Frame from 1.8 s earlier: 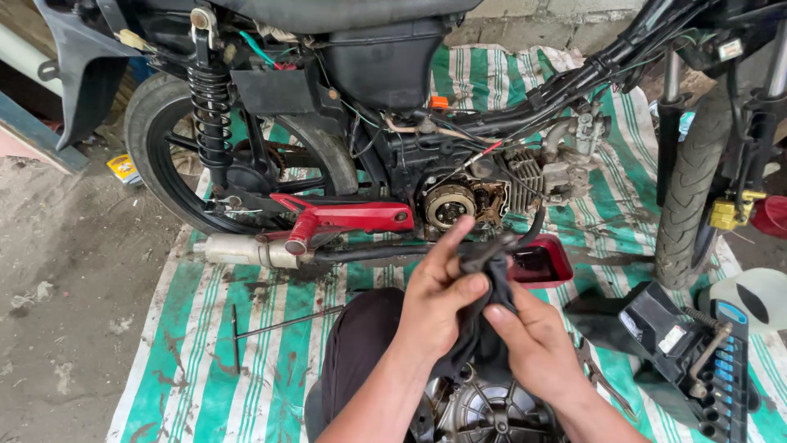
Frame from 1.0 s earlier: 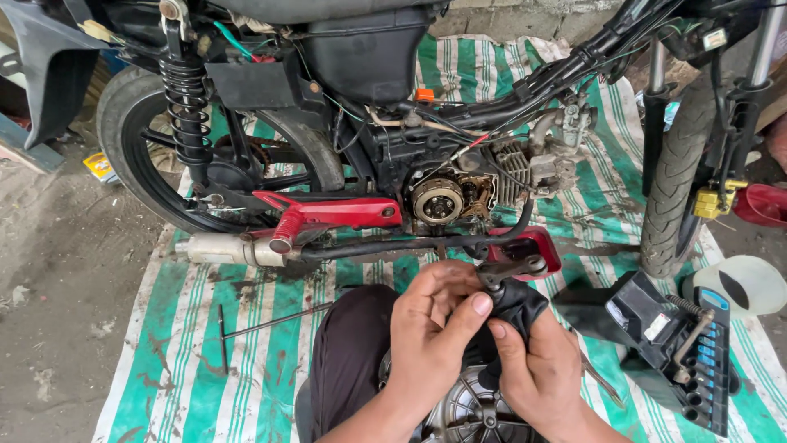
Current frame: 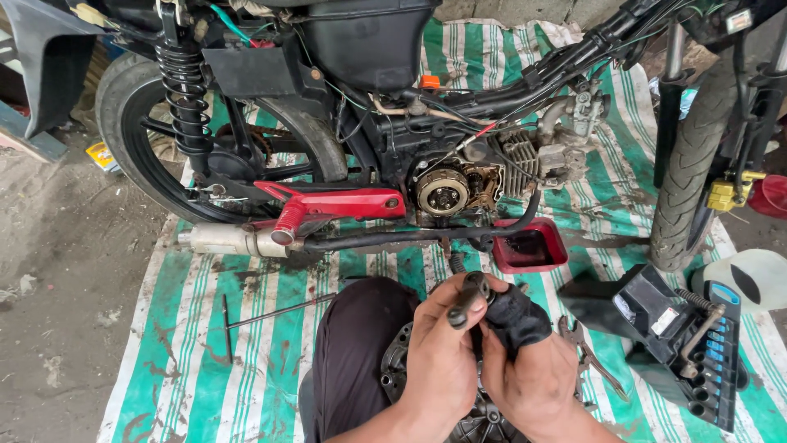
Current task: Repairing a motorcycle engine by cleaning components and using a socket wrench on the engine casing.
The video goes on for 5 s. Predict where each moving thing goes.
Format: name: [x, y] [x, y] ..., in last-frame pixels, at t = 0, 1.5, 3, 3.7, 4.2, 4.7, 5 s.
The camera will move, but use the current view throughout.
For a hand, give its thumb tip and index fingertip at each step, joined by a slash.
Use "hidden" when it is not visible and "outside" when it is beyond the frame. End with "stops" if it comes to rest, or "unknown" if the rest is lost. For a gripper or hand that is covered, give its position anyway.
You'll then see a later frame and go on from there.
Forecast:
metal clutch release lever with shaft: [473, 293] [465, 277] [457, 288] [479, 296] [475, 285] [479, 282] [477, 276]
black cleaning rag: [516, 320] [490, 313] [489, 312] [503, 310] [504, 316] [492, 310] [484, 334]
left hand: [477, 307]/[495, 288] [448, 295]/[429, 232] [439, 299]/[462, 276] [455, 320]/[465, 275] [453, 308]/[436, 266] [458, 307]/[455, 285] [459, 307]/[456, 268]
right hand: [493, 326]/[501, 301] [510, 301]/[493, 271] [478, 328]/[472, 314] [490, 326]/[485, 324] [487, 333]/[477, 312] [470, 337]/[463, 324] [487, 329]/[470, 309]

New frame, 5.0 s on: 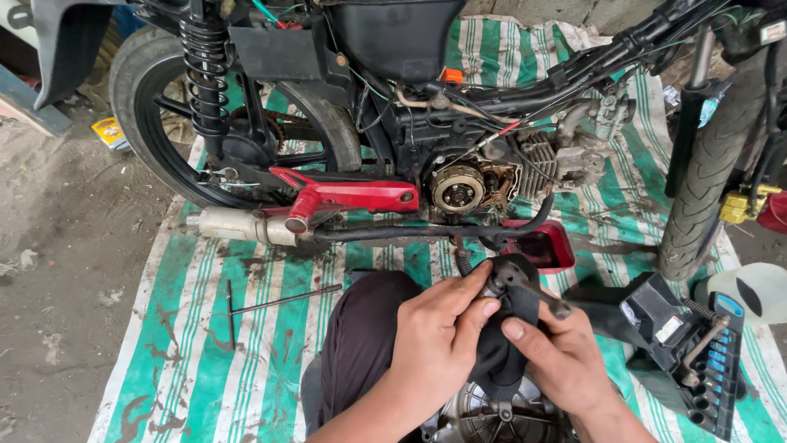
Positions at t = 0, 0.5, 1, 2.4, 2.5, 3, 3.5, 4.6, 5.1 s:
metal clutch release lever with shaft: [507, 277] [513, 297] [524, 274] [460, 227] [466, 228] [471, 241] [479, 289] [465, 299] [468, 309]
black cleaning rag: [504, 335] [508, 335] [490, 314] [679, 381] [677, 396] [491, 440] [453, 434] stops
left hand: [491, 306]/[489, 267] [497, 319]/[513, 287] [491, 290]/[462, 280] [457, 238]/[461, 237] [464, 243]/[460, 238] [474, 241]/[480, 238] [469, 284]/[487, 281] [456, 294]/[471, 298] [455, 305]/[473, 305]
right hand: [511, 330]/[495, 309] [514, 323]/[502, 317] [519, 292]/[509, 265] outside/[725, 295] [758, 362]/[690, 329] outside [672, 381]/[667, 368] [542, 350]/[541, 357] [533, 410]/[529, 402]

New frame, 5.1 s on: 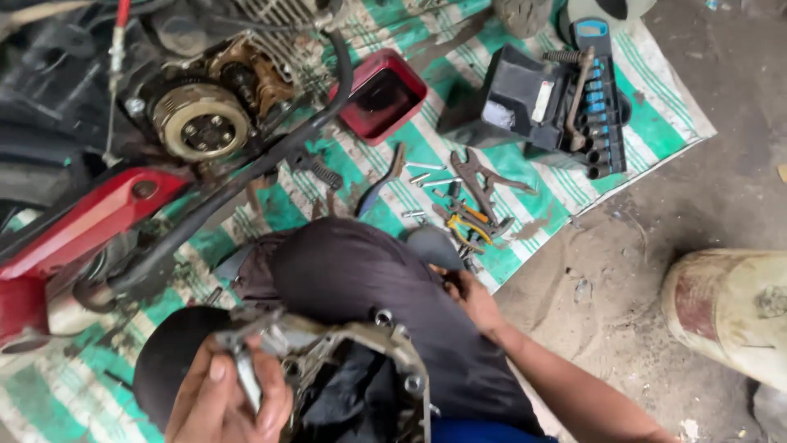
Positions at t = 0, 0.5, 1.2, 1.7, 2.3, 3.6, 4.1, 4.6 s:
metal clutch release lever with shaft: [241, 354] outside outside outside outside outside outside outside
silver combination wrench: hidden hidden [549, 240] [403, 390] [348, 352] [302, 384] outside [301, 375]
left hand: [214, 371]/[248, 341] outside outside outside outside outside outside outside
right hand: [449, 288]/[446, 278] [462, 395]/[455, 342] [545, 312]/[527, 293] outside outside outside outside outside

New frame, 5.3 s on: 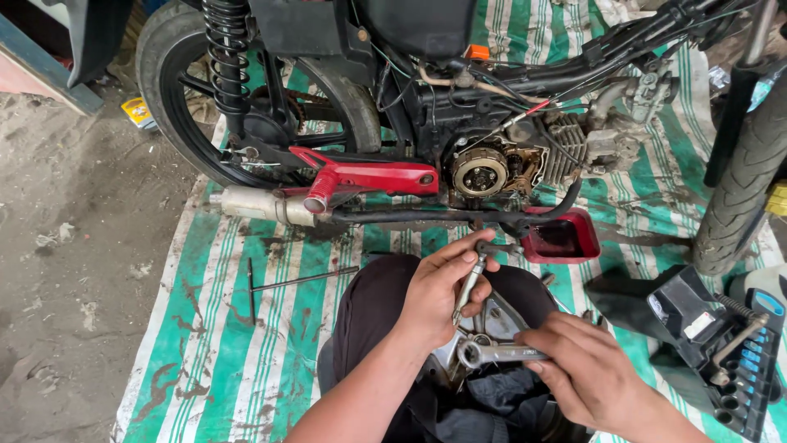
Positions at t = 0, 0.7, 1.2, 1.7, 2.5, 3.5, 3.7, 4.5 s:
metal clutch release lever with shaft: [477, 262] [490, 263] [493, 265] [500, 254] [505, 262] stops
silver combination wrench: [516, 353] [533, 255] [529, 259] [524, 279] [529, 262] [533, 289] [522, 371] [524, 383]
left hand: [472, 258]/[490, 232] [487, 251]/[502, 227] [489, 250]/[505, 226] [489, 249]/[506, 224] [497, 251]/[513, 225] [500, 253]/[517, 224] stops
right hand: [529, 362]/[522, 342] [553, 291]/[544, 276] [550, 292]/[543, 270] [546, 289]/[533, 274] [556, 291]/[543, 266] [555, 284]/[539, 266] [554, 319]/[533, 296] [547, 338]/[532, 323]

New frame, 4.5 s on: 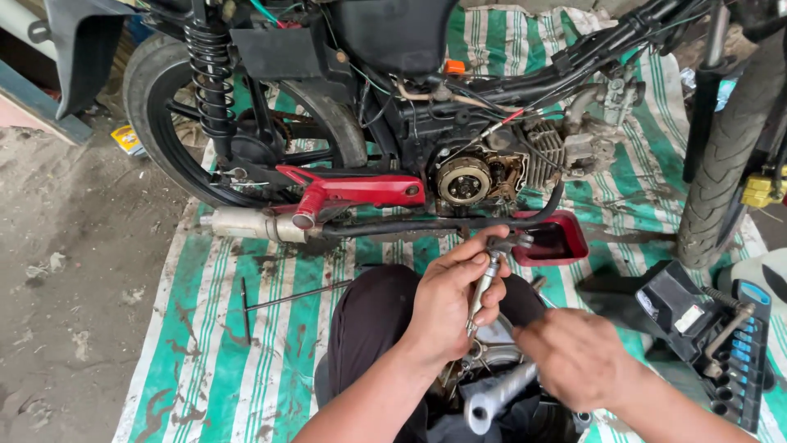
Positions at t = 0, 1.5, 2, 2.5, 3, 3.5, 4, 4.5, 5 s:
metal clutch release lever with shaft: [493, 261] [464, 289] [463, 357] [473, 375] [465, 375] [455, 386] stops
silver combination wrench: [514, 384] [534, 384] [506, 402] hidden hidden hidden hidden hidden hidden
left hand: [484, 261]/[501, 228] [448, 281]/[476, 261] [442, 352]/[450, 333] [452, 368]/[456, 354] [449, 371]/[458, 347] [442, 387]/[444, 363] stops
right hand: [535, 337]/[519, 323] [551, 373]/[532, 344] [525, 416]/[517, 384] [474, 422]/[486, 352] [465, 399]/[478, 357] [451, 409]/[467, 371] [445, 408]/[462, 372] [449, 407]/[467, 373] [450, 405]/[466, 373]

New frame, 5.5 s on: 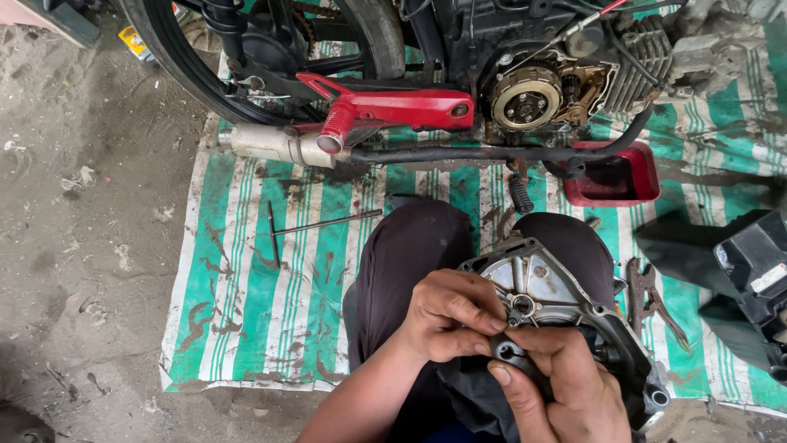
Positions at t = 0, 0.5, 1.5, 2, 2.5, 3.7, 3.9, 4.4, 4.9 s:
metal clutch release lever with shaft: [505, 351] [507, 349] [506, 341] [510, 341] [507, 334] [483, 261] [488, 225] [506, 215] [514, 212]
silver combination wrench: hidden hidden hidden hidden hidden [539, 350] [539, 350] [531, 353] [579, 353]
left hand: [491, 354]/[495, 331] [490, 352]/[495, 331] [491, 348]/[496, 324] [494, 342]/[497, 324] [490, 334]/[497, 318] [465, 271]/[475, 264] [473, 237]/[487, 230] [488, 213]/[493, 217] [495, 207]/[515, 203]
right hand: [500, 372]/[519, 343] [503, 371]/[523, 341] [504, 363]/[516, 336] [503, 368]/[530, 329] [497, 350]/[525, 324] [591, 337]/[603, 302] [565, 367]/[580, 332] [566, 359]/[565, 353] [613, 373]/[617, 352]

